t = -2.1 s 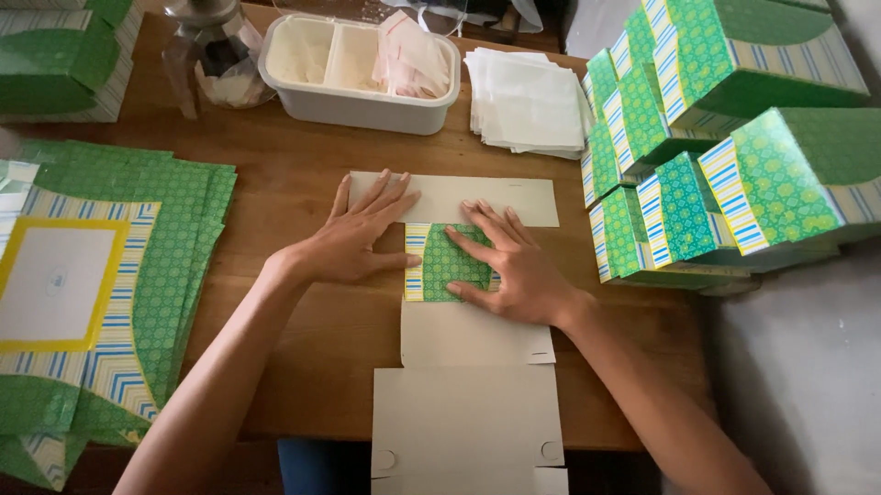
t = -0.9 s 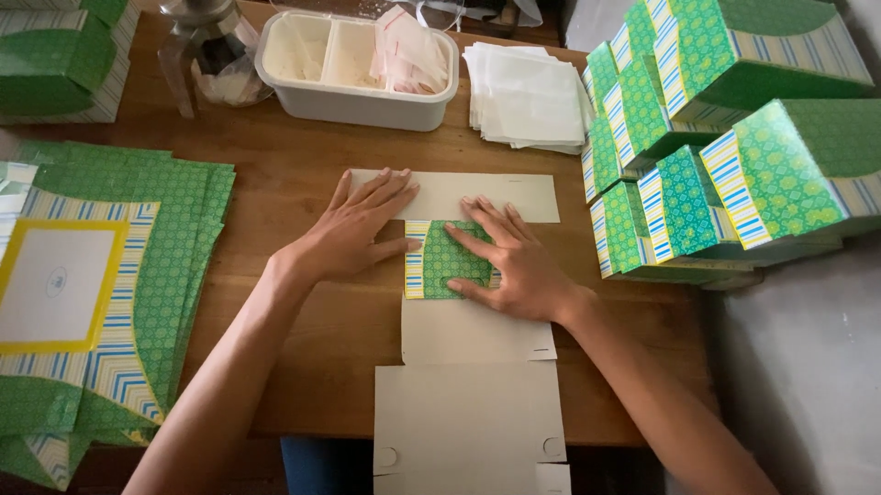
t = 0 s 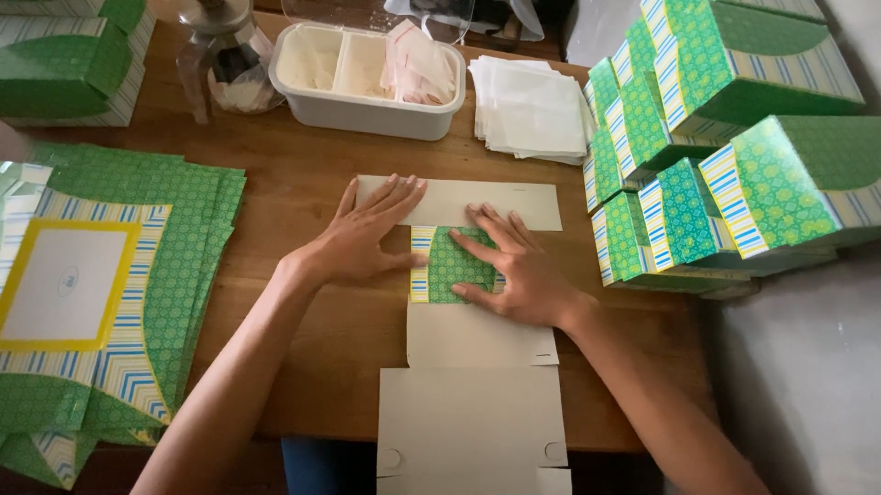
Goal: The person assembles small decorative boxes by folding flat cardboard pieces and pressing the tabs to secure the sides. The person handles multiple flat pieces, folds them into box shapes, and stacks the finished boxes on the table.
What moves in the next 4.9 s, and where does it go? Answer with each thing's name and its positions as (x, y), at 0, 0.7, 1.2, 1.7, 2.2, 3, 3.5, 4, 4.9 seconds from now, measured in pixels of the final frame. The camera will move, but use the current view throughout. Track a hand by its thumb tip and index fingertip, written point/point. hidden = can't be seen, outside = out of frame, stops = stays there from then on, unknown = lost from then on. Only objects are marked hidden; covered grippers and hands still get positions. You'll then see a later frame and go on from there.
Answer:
green patterned cardboard box blank: (474, 331) (472, 330) (489, 328) (530, 287) (510, 277) (439, 279) (428, 312) (440, 321) (432, 321)
left hand: (429, 266)/(424, 188) (425, 261)/(429, 226) (431, 236)/(430, 183) (358, 177)/(374, 140) (380, 186)/(404, 150) (378, 167)/(403, 143) (313, 131)/(285, 136) (465, 296)/(466, 228) (461, 285)/(449, 219)
right hand: (450, 289)/(451, 237) (483, 250)/(477, 214) (466, 277)/(479, 273) (556, 237)/(550, 211) (578, 217)/(566, 201) (538, 214)/(525, 212) (526, 226)/(530, 246) (521, 241)/(546, 261) (463, 339)/(472, 281)

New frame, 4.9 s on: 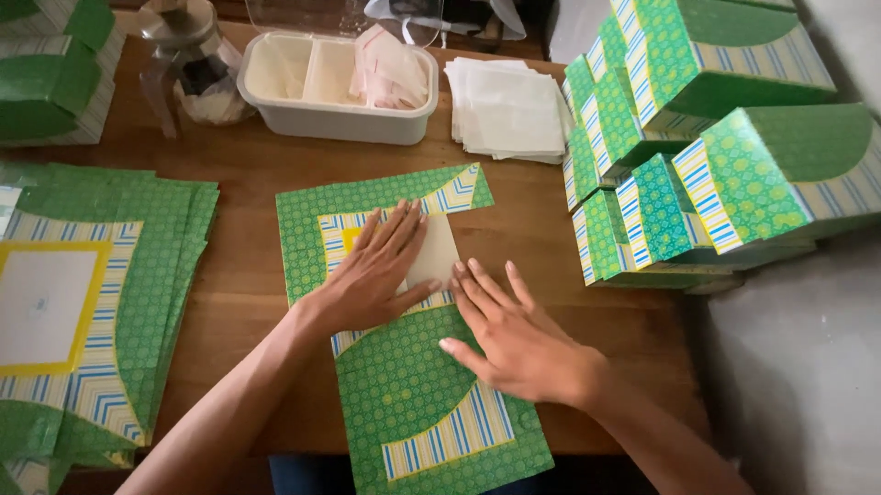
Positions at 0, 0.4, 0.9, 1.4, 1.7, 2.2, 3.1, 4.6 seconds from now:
left hand: (439, 292)/(426, 225) (438, 293)/(427, 225) (440, 294)/(429, 225) (435, 303)/(433, 231) (435, 306)/(435, 235) (436, 306)/(437, 237) (434, 301)/(442, 233) (437, 301)/(428, 219)
right hand: (440, 348)/(450, 288) (446, 296)/(449, 252) (445, 240)/(436, 209) (452, 311)/(448, 269) (441, 316)/(446, 277) (445, 269)/(442, 233) (419, 330)/(450, 287) (410, 349)/(445, 283)

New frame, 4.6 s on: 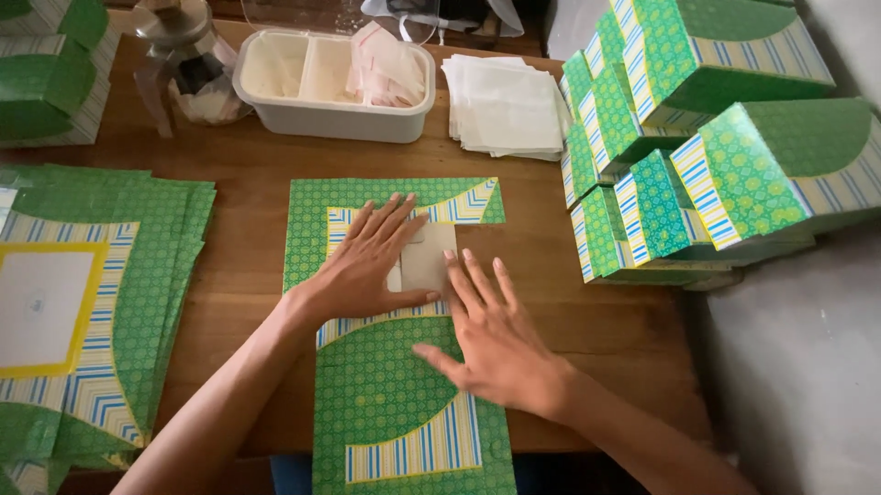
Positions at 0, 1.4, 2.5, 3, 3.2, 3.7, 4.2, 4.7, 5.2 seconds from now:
green patterned cardboard box blank: (402, 331) (402, 328) (437, 332) (451, 329) stops
left hand: (435, 298)/(426, 216) (437, 299)/(429, 218) (352, 201)/(345, 174) (337, 179)/(365, 168) (381, 230)/(389, 197) (353, 292)/(325, 238) (352, 240)/(353, 184) (404, 277)/(411, 243) (393, 251)/(399, 222)
right hand: (408, 347)/(444, 281) (427, 320)/(449, 306) (453, 279)/(429, 244) (475, 276)/(449, 246) (478, 276)/(458, 246) (460, 273)/(459, 245) (463, 279)/(459, 246) (455, 261)/(452, 221) (437, 290)/(448, 265)

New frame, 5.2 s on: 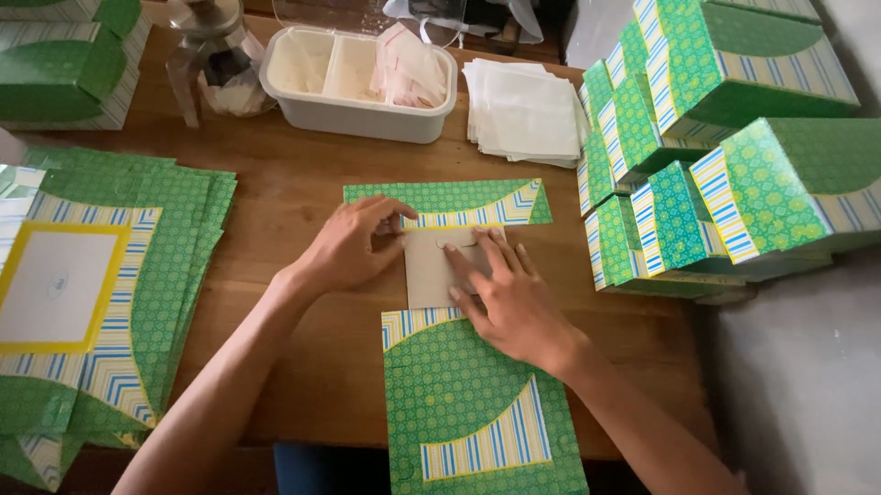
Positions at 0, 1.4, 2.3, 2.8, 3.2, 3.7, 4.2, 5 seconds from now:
left hand: (405, 249)/(413, 221) (405, 255)/(411, 208) (411, 308)/(418, 222) (412, 285)/(417, 221) (407, 261)/(415, 216) (414, 304)/(419, 221) (415, 308)/(418, 219) (403, 239)/(409, 196)
right hand: (448, 290)/(459, 266) (451, 290)/(455, 262) (449, 292)/(448, 253) (451, 290)/(448, 252) (450, 291)/(453, 257) (452, 290)/(446, 251) (446, 290)/(460, 268) (452, 290)/(446, 251)

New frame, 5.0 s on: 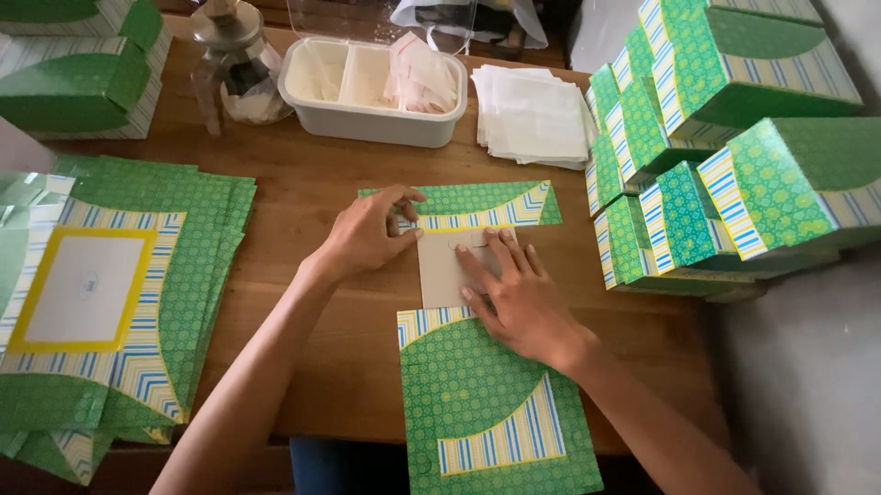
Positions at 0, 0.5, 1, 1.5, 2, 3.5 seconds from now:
green patterned cardboard box blank: (482, 331) (481, 331) (481, 331) (481, 330) (478, 330) (501, 329)
left hand: (416, 241)/(421, 199) (423, 279)/(426, 209) (426, 305)/(428, 218) (426, 294)/(429, 215) (419, 237)/(421, 212) (395, 276)/(390, 263)
right hand: (465, 290)/(458, 252) (466, 291)/(458, 253) (465, 290)/(458, 252) (466, 291)/(460, 251) (460, 292)/(474, 278) (518, 259)/(505, 236)

